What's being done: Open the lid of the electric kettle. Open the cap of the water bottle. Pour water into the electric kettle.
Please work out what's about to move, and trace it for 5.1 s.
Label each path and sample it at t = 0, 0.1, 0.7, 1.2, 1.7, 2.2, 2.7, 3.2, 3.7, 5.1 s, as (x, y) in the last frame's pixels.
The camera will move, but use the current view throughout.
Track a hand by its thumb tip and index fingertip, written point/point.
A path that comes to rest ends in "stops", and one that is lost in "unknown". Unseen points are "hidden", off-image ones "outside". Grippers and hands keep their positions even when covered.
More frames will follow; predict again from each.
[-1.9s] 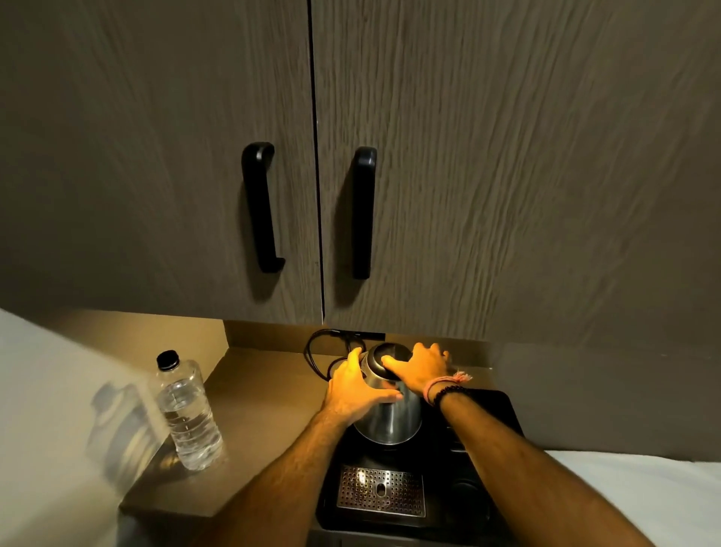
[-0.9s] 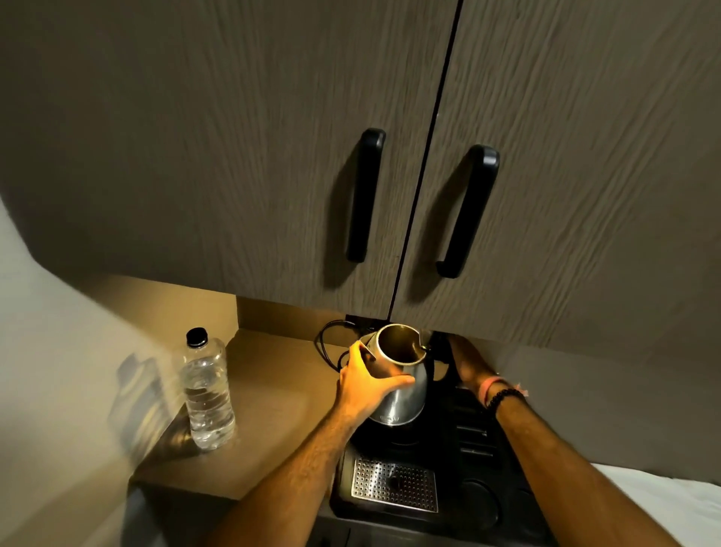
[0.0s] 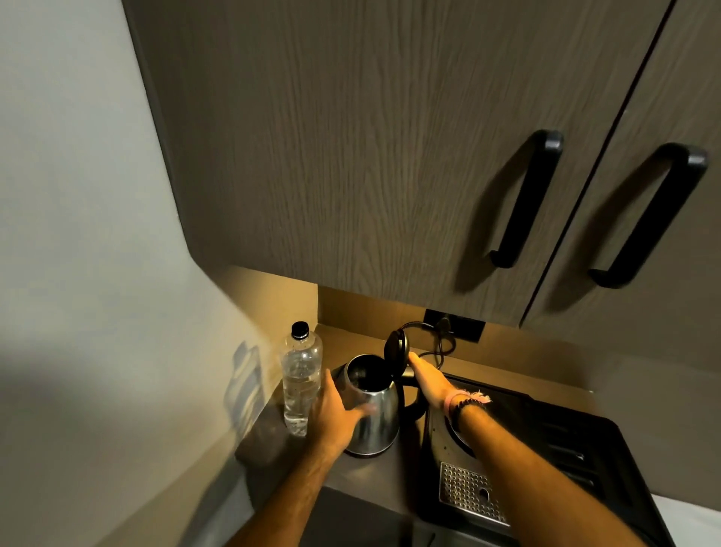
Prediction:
clear plastic water bottle: (301, 381) (301, 381) (303, 383) (302, 381) (304, 381) (303, 377) (303, 377) (300, 377) (298, 411) (287, 407)
black bottle cap: (300, 329) (300, 329) (301, 327) (299, 325) (297, 323) (322, 446) stops
left hand: (380, 405)/(334, 373) (355, 380)/(333, 365) (299, 330)/(297, 313) (311, 330)/(299, 324) (313, 322)/(291, 320) (332, 461)/(322, 454) (338, 419)/(284, 388) (324, 374)/(295, 358) (326, 419)/(314, 375) (310, 421)/(302, 377)
right hand: (398, 353)/(391, 357) (397, 361)/(393, 355) (399, 362)/(417, 344) (401, 357)/(422, 336) (405, 357)/(424, 335) (405, 355)/(424, 337) stops

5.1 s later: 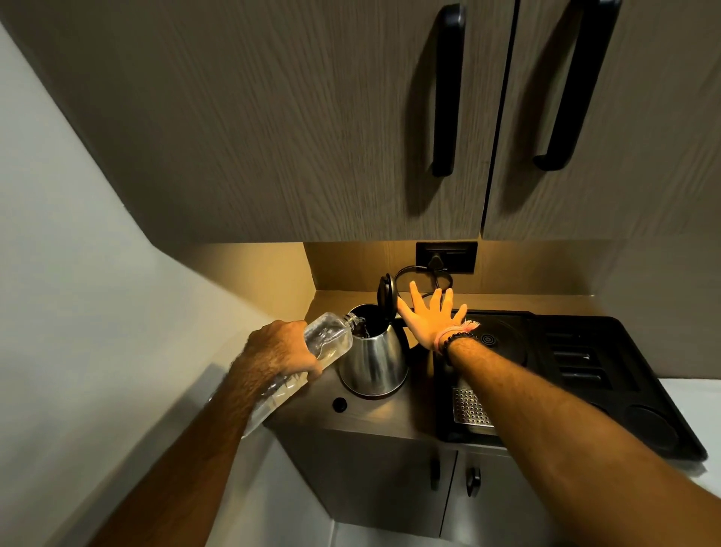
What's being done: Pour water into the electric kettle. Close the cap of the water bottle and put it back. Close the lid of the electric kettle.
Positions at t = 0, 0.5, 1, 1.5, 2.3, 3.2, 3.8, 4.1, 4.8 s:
clear plastic water bottle: (291, 370) (294, 373) (297, 356) (297, 352) (295, 346) (301, 356) stops
black bottle cap: (339, 405) (339, 405) (339, 405) (339, 405) (335, 368) (280, 303) stops
left hand: (317, 378)/(302, 341) (320, 380)/(305, 341) (323, 348)/(288, 326) (330, 354)/(282, 336) (340, 365)/(334, 354) (283, 304)/(279, 293) (307, 298)/(303, 281) (383, 338)/(347, 300) (363, 311)/(319, 318)
right hand: (395, 302)/(415, 284) (394, 302)/(414, 285) (394, 302)/(415, 286) (394, 303)/(414, 288) (393, 303)/(414, 288) (391, 303)/(413, 287) (368, 298)/(392, 285) (393, 307)/(408, 290) (400, 332)/(399, 311)

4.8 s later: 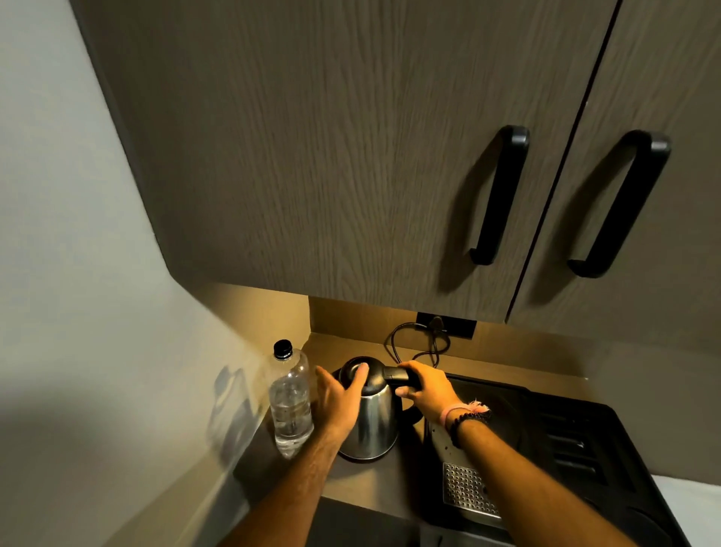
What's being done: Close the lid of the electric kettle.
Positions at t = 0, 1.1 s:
stainless steel electric kettle: (370, 414) (498, 399)
left hand: (364, 367)/(315, 367) (500, 354)/(458, 345)
right hand: (398, 394)/(399, 370) (542, 386)/(540, 368)

